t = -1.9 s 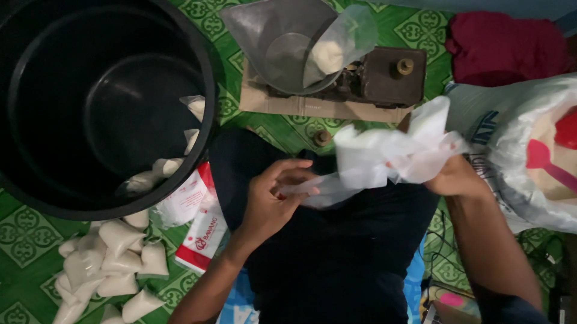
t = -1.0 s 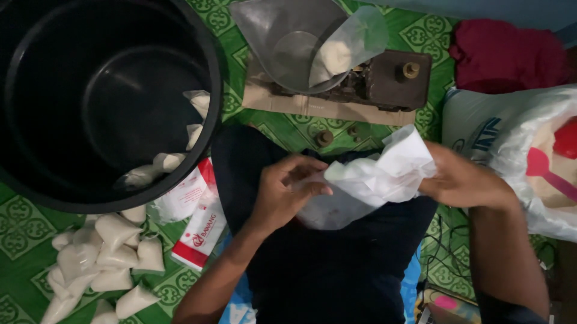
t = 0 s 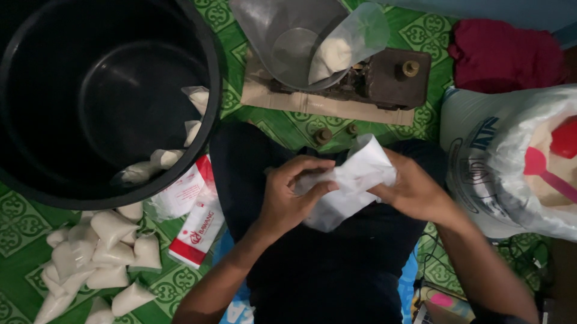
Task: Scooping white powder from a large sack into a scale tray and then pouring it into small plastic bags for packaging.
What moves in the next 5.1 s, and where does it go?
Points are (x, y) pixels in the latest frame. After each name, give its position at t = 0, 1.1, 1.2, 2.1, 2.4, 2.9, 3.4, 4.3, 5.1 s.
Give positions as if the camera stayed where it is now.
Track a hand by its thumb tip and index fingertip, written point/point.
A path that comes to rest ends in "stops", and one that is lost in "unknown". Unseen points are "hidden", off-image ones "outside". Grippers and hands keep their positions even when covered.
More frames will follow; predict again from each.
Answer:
translucent plastic bag with red print: (347, 183) (332, 188) (330, 188) (276, 181) (265, 183) (304, 195) (302, 200) (259, 231) (174, 245)
left hand: (339, 183)/(333, 161) (333, 178)/(329, 158) (333, 179)/(333, 161) (352, 189)/(355, 153) (351, 203)/(356, 151) (324, 208)/(305, 185) (306, 229)/(303, 197) (268, 236)/(261, 208) (146, 266)/(153, 247)
right hand: (363, 188)/(356, 159) (345, 196)/(356, 192) (343, 195)/(354, 198) (318, 198)/(321, 199) (312, 198)/(314, 196) (302, 210)/(304, 211) (300, 233)/(306, 219) (309, 250)/(262, 230) (269, 235)/(263, 227)

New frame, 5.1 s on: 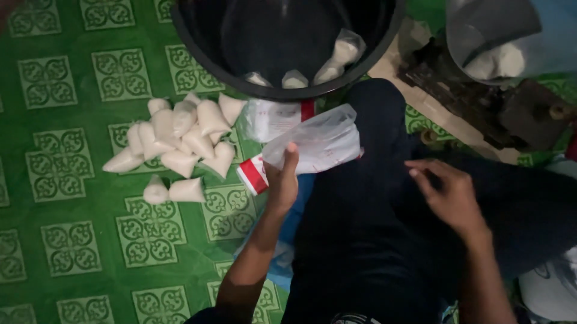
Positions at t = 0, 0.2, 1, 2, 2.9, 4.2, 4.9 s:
translucent plastic bag with red print: (316, 142) (325, 139) (514, 97) (478, 115) (441, 141) (437, 132) (405, 132)
left hand: (291, 145)/(289, 137) (305, 146)/(294, 131) (516, 85)/(518, 84) (489, 97)/(494, 96) (435, 136)/(458, 130) (440, 124)/(439, 123) (394, 145)/(399, 149)
right hand: (413, 173)/(406, 165) (415, 165)/(419, 156) (448, 196)/(459, 210) (424, 205)/(430, 191) (423, 199)/(430, 189) outside outside

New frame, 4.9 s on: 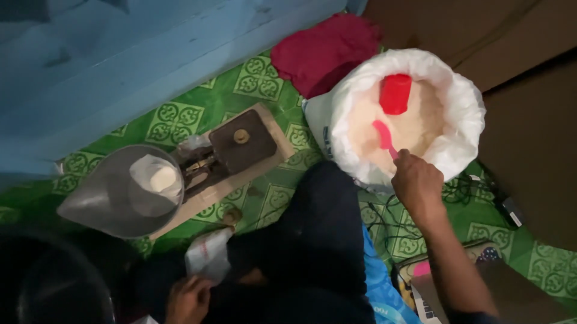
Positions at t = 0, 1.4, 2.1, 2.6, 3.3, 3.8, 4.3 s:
translucent plastic bag with red print: (209, 255) (201, 255) (203, 253) (203, 266) (198, 256) stops
pink plastic spoon: (389, 146) (393, 148) (400, 141) (317, 147) (184, 162) (162, 157) (158, 168)
left hand: (205, 291)/(212, 286) (195, 283)/(202, 269) (201, 276)/(190, 262) (195, 314)/(199, 304) (179, 309)/(145, 297) (149, 305)/(145, 295) (146, 299)/(147, 290)
right hand: (399, 163)/(402, 165) (409, 162)/(405, 156) (418, 160)/(420, 147) (338, 160)/(339, 142) (193, 165)/(190, 146) (172, 161)/(160, 142) (157, 174)/(190, 159)

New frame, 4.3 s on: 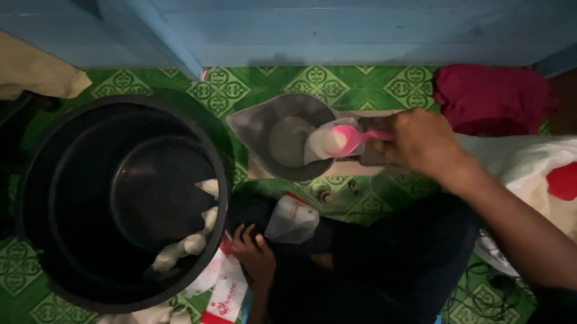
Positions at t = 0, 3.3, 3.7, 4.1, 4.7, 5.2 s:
pink plastic spoon: (363, 137) outside outside (505, 164) (409, 138) (390, 131)
right hand: (370, 144)/(407, 148) outside outside (534, 184)/(536, 171) (429, 148)/(429, 128) (406, 138)/(404, 119)

